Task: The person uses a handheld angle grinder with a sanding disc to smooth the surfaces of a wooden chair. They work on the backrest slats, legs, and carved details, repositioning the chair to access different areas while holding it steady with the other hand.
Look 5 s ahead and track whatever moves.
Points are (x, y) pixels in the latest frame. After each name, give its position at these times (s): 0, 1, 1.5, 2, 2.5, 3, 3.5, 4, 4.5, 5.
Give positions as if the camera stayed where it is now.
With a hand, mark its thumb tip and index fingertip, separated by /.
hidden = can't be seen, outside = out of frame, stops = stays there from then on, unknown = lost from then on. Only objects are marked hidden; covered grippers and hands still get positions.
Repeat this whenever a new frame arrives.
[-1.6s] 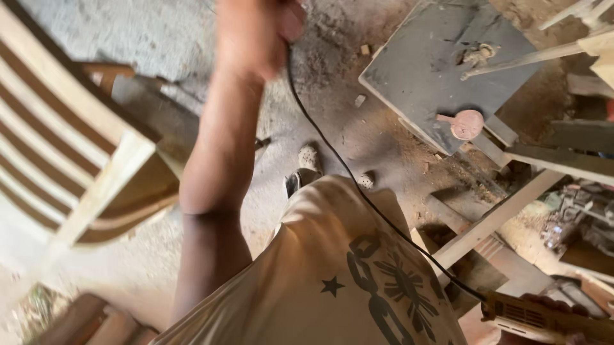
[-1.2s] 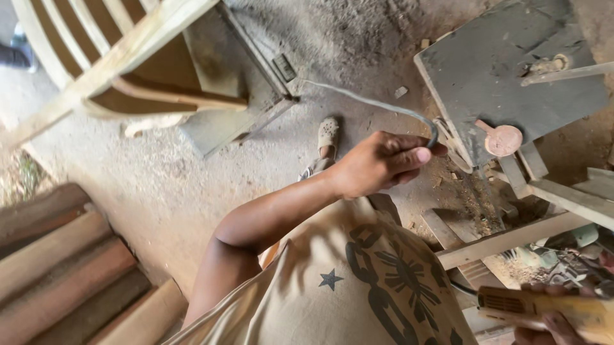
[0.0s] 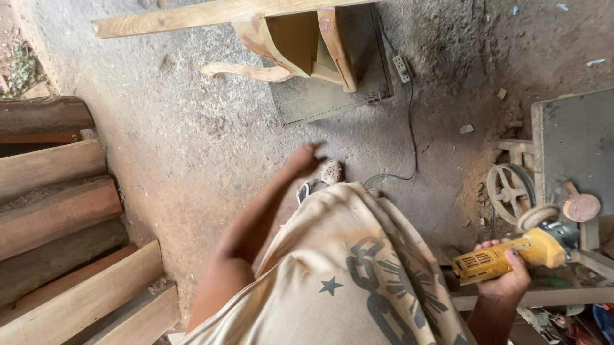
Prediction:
yellow angle grinder: (523, 252) (400, 251) (376, 272) (371, 264) (374, 264) (351, 257) (334, 232) (325, 205) (322, 195) (323, 191)
wooden slat-back chair: (269, 34) outside outside stops
left hand: (328, 159)/(326, 142) outside outside (339, 181)/(370, 168) (294, 265)/(331, 275) (279, 264)/(311, 271) (261, 233)/(291, 244) (245, 203)/(277, 214) (241, 194)/(275, 205) (249, 187)/(276, 198)
right hand: (511, 252)/(506, 243) (374, 246)/(386, 239) (352, 264)/(365, 261) (353, 252)/(361, 249) (352, 257)/(360, 248) (333, 253)/(341, 242) (314, 227)/(322, 217) (302, 199)/(313, 191) (300, 189)/(310, 182) (301, 183)/(311, 177)

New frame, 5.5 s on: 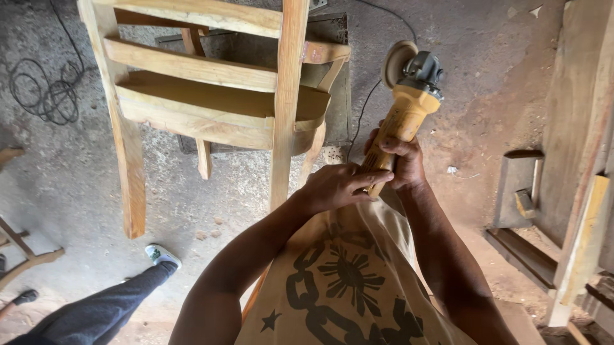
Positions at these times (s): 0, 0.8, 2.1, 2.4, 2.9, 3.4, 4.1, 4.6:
yellow angle grinder: (406, 113) (353, 122) (356, 108) (353, 114) (348, 112) (358, 108) (347, 116) (344, 114)
left hand: (371, 202)/(391, 176) (241, 60)/(218, 19) (231, 57)/(215, 19) stops
right hand: (384, 145)/(383, 124) (334, 160)/(335, 139) (342, 142)/(335, 120) (333, 153)/(334, 133) (329, 153)/(329, 132) (343, 145)/(336, 123) (324, 153)/(327, 138) (324, 153)/(328, 133)

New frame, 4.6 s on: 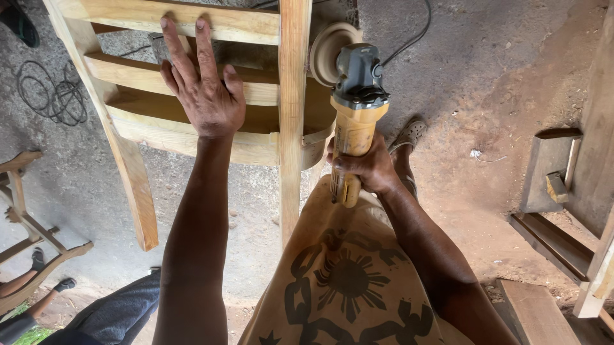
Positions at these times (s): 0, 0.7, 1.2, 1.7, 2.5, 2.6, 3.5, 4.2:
yellow angle grinder: (356, 117) (370, 119) (372, 111) (383, 105) (394, 100) (396, 103) (375, 106) (362, 113)
right hand: (335, 162)/(338, 138) (359, 161)/(345, 129) (359, 161)/(349, 131) (376, 147)/(360, 123) (396, 141)/(372, 122) (398, 149)/(375, 123) (375, 156)/(359, 125) (348, 160)/(341, 129)

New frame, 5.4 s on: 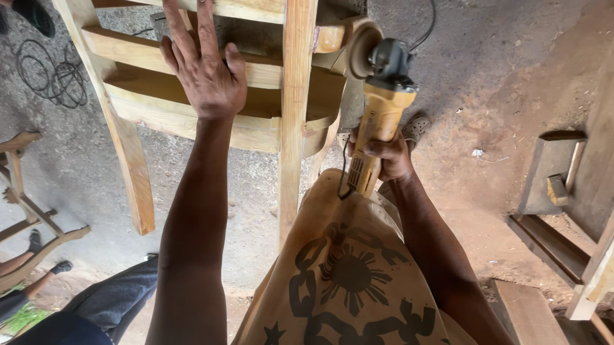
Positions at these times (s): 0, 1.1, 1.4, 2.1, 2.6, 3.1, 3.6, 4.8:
yellow angle grinder: (383, 107) (383, 145) (364, 144) (356, 139) (380, 145) (392, 123) (362, 113) (372, 107)
left hand: (226, 44)/(202, 3) (242, 84)/(214, 47) (236, 89)/(219, 47) (234, 98)/(219, 48) (240, 89)/(224, 55) (370, 211)/(390, 197) (234, 63)/(207, 28) (239, 62)/(218, 42)
right hand: (365, 151)/(361, 124) (394, 186)/(357, 165) (381, 180)/(342, 161) (374, 172)/(335, 156) (387, 185)/(355, 162) (371, 167)/(367, 139) (336, 156)/(345, 135) (344, 155)/(349, 130)

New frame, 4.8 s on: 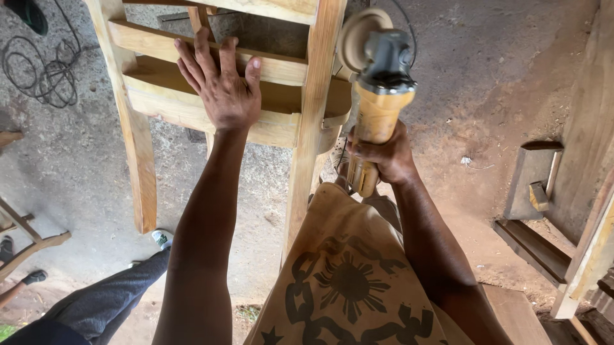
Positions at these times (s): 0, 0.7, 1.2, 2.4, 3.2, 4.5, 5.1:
yellow angle grinder: (380, 103) (377, 104) (370, 104) (385, 106) (374, 111) (368, 89) (387, 125)
right hand: (352, 148)/(357, 125) (355, 147)/(356, 122) (348, 148)/(357, 126) (374, 143)/(361, 119) (351, 151)/(356, 131) (365, 132)/(365, 100) (372, 165)/(373, 139)

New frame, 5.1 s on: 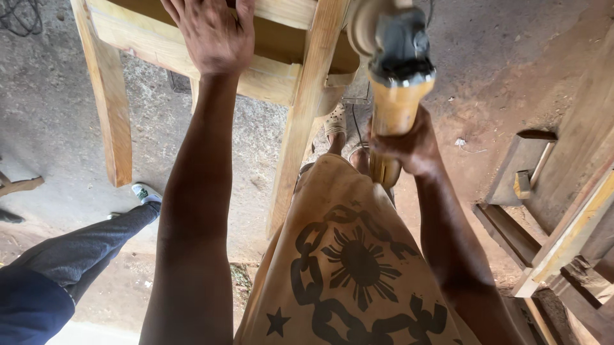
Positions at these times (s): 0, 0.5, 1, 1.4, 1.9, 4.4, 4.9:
yellow angle grinder: (397, 94) (355, 138) (356, 141) (349, 142) (353, 143) (334, 146) (355, 139)
wooden slat-back chair: (199, 13) (196, 22) (199, 16) (205, 13) (207, 12) (217, 14) (226, 18)
right hand: (374, 138)/(379, 109) (331, 176)/(337, 154) (324, 172)/(334, 153) (317, 170)/(326, 152) (322, 174)/(331, 154) (320, 181)/(335, 152) (336, 175)/(339, 152)

